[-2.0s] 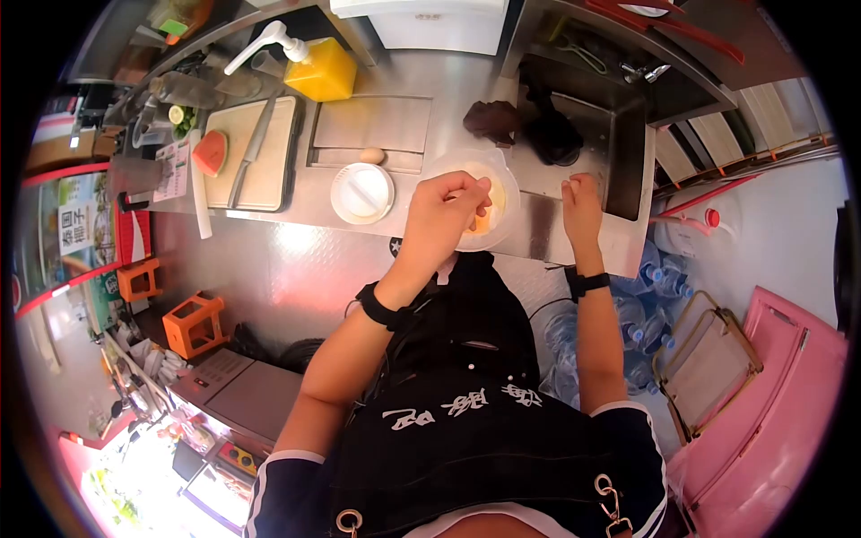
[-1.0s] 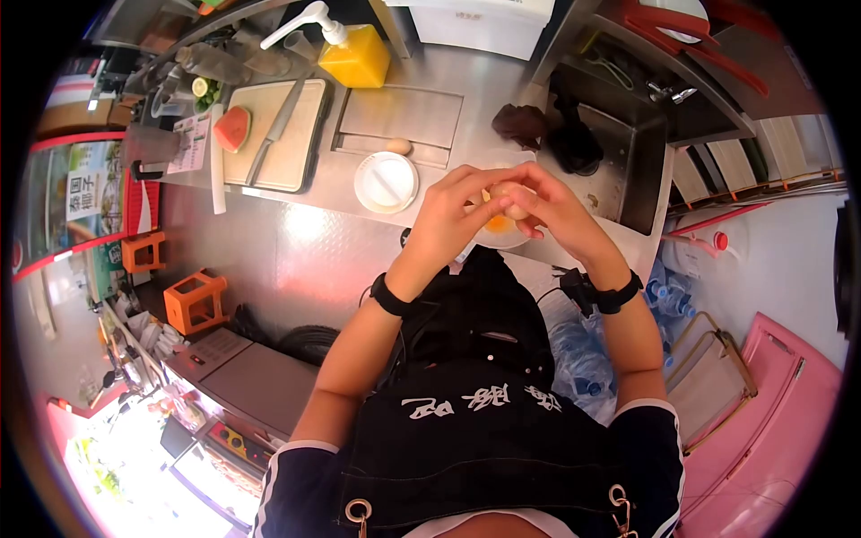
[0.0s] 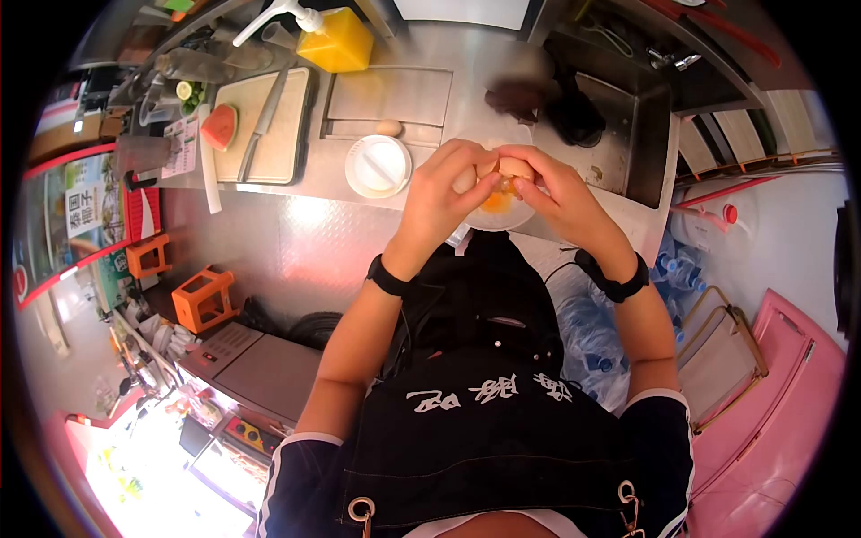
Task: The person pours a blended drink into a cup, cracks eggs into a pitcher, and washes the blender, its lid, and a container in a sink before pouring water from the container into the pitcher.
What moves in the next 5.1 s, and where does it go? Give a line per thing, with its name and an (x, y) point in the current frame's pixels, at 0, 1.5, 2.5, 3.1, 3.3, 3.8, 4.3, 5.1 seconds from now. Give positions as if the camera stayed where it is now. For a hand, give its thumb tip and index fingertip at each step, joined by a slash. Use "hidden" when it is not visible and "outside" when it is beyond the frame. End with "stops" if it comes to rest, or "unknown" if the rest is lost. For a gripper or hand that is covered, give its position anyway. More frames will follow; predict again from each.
empty brown eggshell: (463, 179) (462, 178) (465, 184) (422, 226) (354, 236) (260, 263) (267, 273) (428, 260)
brown egg: (510, 167) (524, 159) (525, 174) (439, 206) (375, 221) (270, 247) (277, 255) (444, 225)
brown egg: (387, 129) (387, 129) (387, 129) (387, 129) (387, 129) (356, 172) (298, 268) (609, 172)
left hand: (493, 171)/(489, 153) (492, 161)/(507, 133) (506, 175)/(510, 146) (435, 203)/(451, 177) (364, 215)/(378, 194) (263, 243)/(271, 226) (267, 254)/(275, 229) (438, 220)/(426, 188)
right hand: (518, 178)/(503, 150) (533, 176)/(520, 130) (535, 192)/(527, 146) (427, 215)/(441, 153) (354, 175)/(353, 152) (381, 128)/(398, 117) (314, 253)/(292, 254) (598, 159)/(601, 162)

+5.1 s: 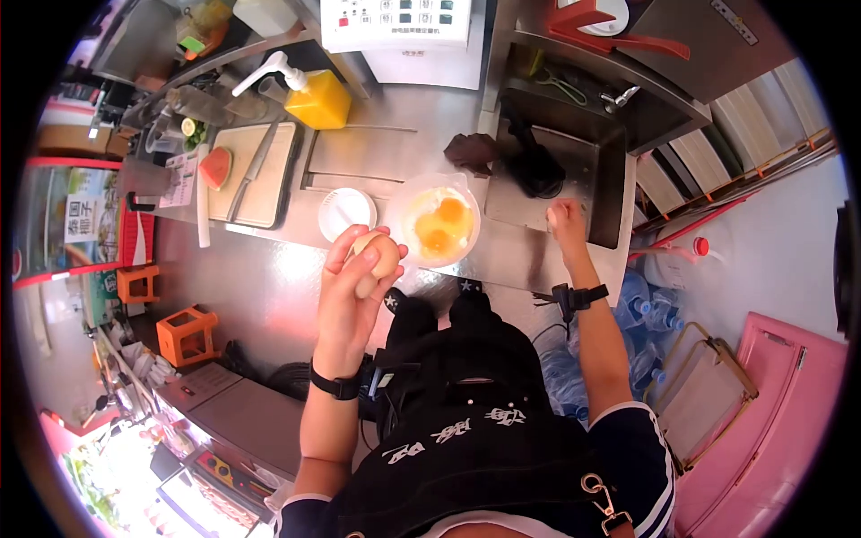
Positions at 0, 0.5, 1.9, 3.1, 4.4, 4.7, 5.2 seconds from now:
empty brown eggshell: (365, 282) (378, 230) (376, 224) (371, 227) (320, 275) (381, 237) (411, 243)
brown egg: (378, 253) (397, 211) (390, 202) (388, 199) (341, 219) (401, 220) (426, 219)
brown egg: (558, 214) (441, 196) (418, 190) (422, 187) (396, 210) (438, 217) (455, 202)
left hand: (371, 247)/(366, 223) (420, 209)/(401, 194) (414, 204)/(391, 183) (408, 197)/(388, 180) (373, 217)/(322, 208) (424, 225)/(403, 200) (414, 205)/(421, 188)
right hand: (547, 203)/(551, 205) (440, 195)/(433, 189) (431, 193)/(411, 181) (438, 195)/(411, 168) (444, 239)/(384, 153) (447, 207)/(425, 202) (465, 183)/(445, 193)

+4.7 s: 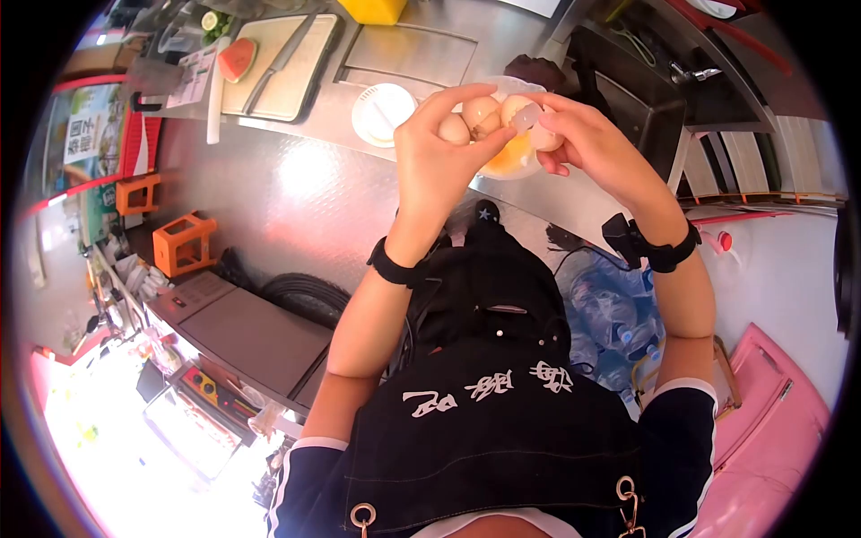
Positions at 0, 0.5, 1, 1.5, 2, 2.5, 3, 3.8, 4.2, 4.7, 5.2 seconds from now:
empty brown eggshell: (453, 130) (484, 146) (174, 125) (112, 140) (90, 148) hidden hidden hidden hidden hidden hidden
brown egg: (482, 116) (508, 123) (202, 143) (109, 140) (89, 141) (139, 82) hidden hidden hidden hidden hidden
brown egg: (531, 121) (554, 112) (151, 201) (90, 199) (84, 140) (134, 81) (174, 50) hidden hidden hidden hidden
left hand: (509, 127)/(489, 93) (501, 102)/(505, 89) (194, 193)/(212, 122) (99, 194)/(101, 195) (85, 143)/(88, 139) (138, 79)/(140, 78) (158, 47)/(166, 48) (105, 159)/(107, 162) (116, 211)/(117, 217) (197, 304)/(195, 309) (417, 302)/(412, 315)
right hand: (545, 112)/(512, 103) (567, 94)/(537, 99) (142, 184)/(150, 187) (87, 191)/(88, 198) (84, 135)/(82, 142) (135, 75)/(132, 81) (172, 49)/(179, 52) (121, 190)/(122, 186) (141, 263)/(141, 257) (225, 355)/(224, 352) (518, 371)/(513, 366)

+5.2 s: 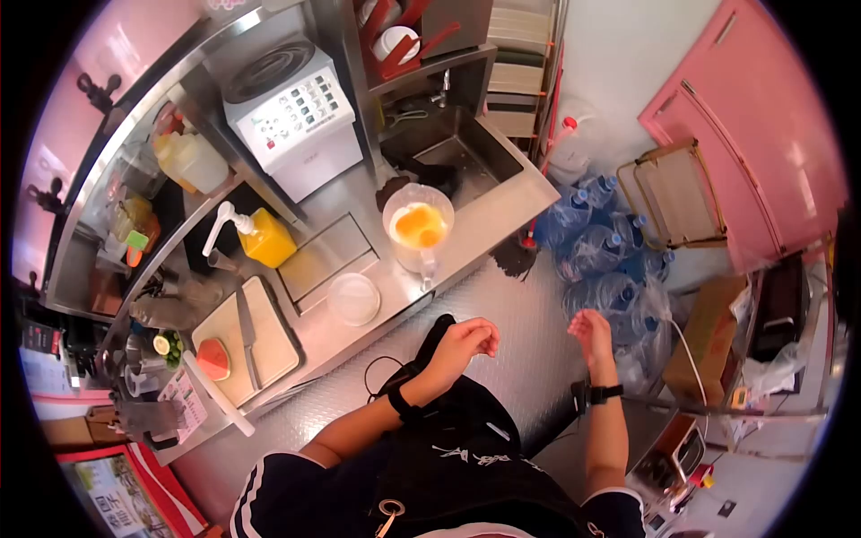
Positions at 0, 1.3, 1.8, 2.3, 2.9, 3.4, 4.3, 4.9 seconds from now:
left hand: (488, 328)/(495, 337) (433, 155)/(435, 152) (434, 168)/(431, 167) (432, 165)/(430, 163) (419, 135)/(418, 142) (425, 108)/(417, 115) (430, 110)/(418, 124) (434, 109)/(443, 110)
right hand: (586, 310)/(580, 313) (404, 107)/(401, 111) (366, 85)/(361, 86) (370, 79)/(365, 80) (424, 128)/(411, 139) (433, 112)/(425, 123) (435, 112)/(423, 122) (443, 125)/(437, 128)

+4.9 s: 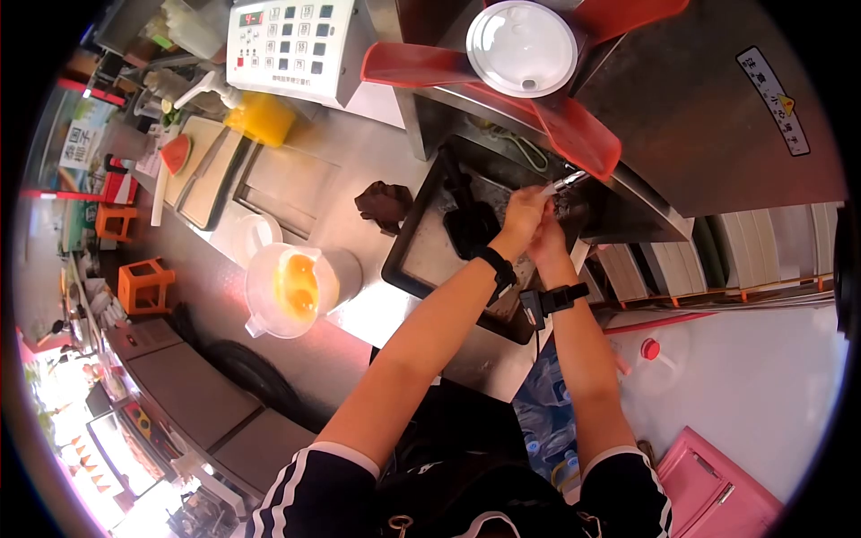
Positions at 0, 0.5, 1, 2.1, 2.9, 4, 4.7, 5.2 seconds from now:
black blender lid with tamper: (471, 226) (471, 226) (465, 229) (505, 227) (541, 223) (511, 221) (526, 309) (521, 407)
left hand: (541, 180)/(551, 193) (497, 197)/(502, 194) (456, 227)/(444, 230) (504, 201)/(506, 190) (519, 162)/(511, 152) (492, 209)/(493, 186) (475, 272)/(469, 275) (267, 386)/(267, 377)
right hand: (541, 201)/(532, 196) (514, 182)/(514, 196) (449, 211)/(467, 188) (528, 224)/(517, 216) (565, 283)/(578, 270) (536, 209)/(527, 206) (556, 295)/(525, 312) (558, 399)/(542, 387)

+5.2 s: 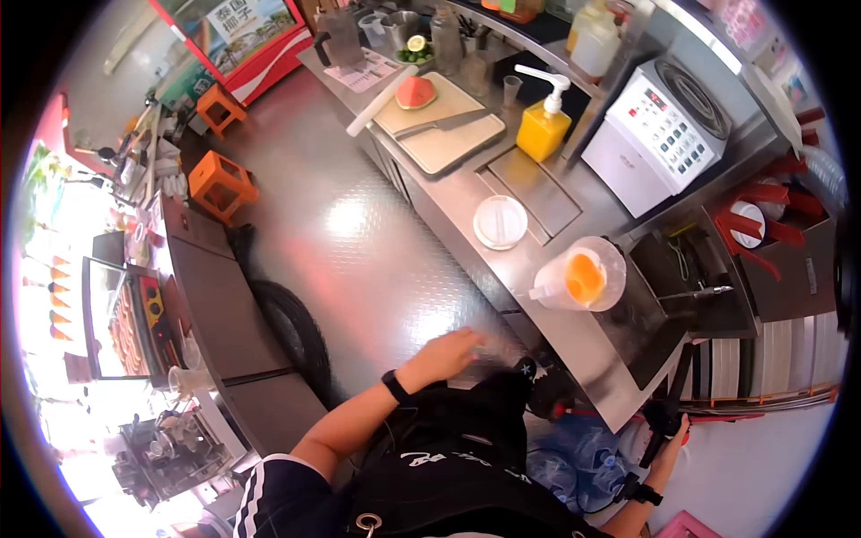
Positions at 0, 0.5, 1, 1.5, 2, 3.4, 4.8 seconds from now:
black blender lid with tamper: (663, 414) (628, 426) (571, 448) (484, 456) (515, 510) (663, 448) (671, 438)
clear blender jar: (340, 38) (340, 38) (341, 36) (304, 56) (330, 228) (677, 307) (671, 301)
left hand: (477, 350)/(479, 341) (312, 169)/(312, 163) (329, 53)/(311, 52) (281, 68)/(281, 64) (281, 208)/(289, 179) (688, 287)/(674, 295) (676, 272)/(671, 284)
right hand: (683, 412)/(666, 410) (645, 436)/(634, 414) (579, 462)/(579, 438) (481, 483)/(490, 450) (515, 537)/(524, 513) (672, 466)/(666, 449) (681, 452)/(673, 436)

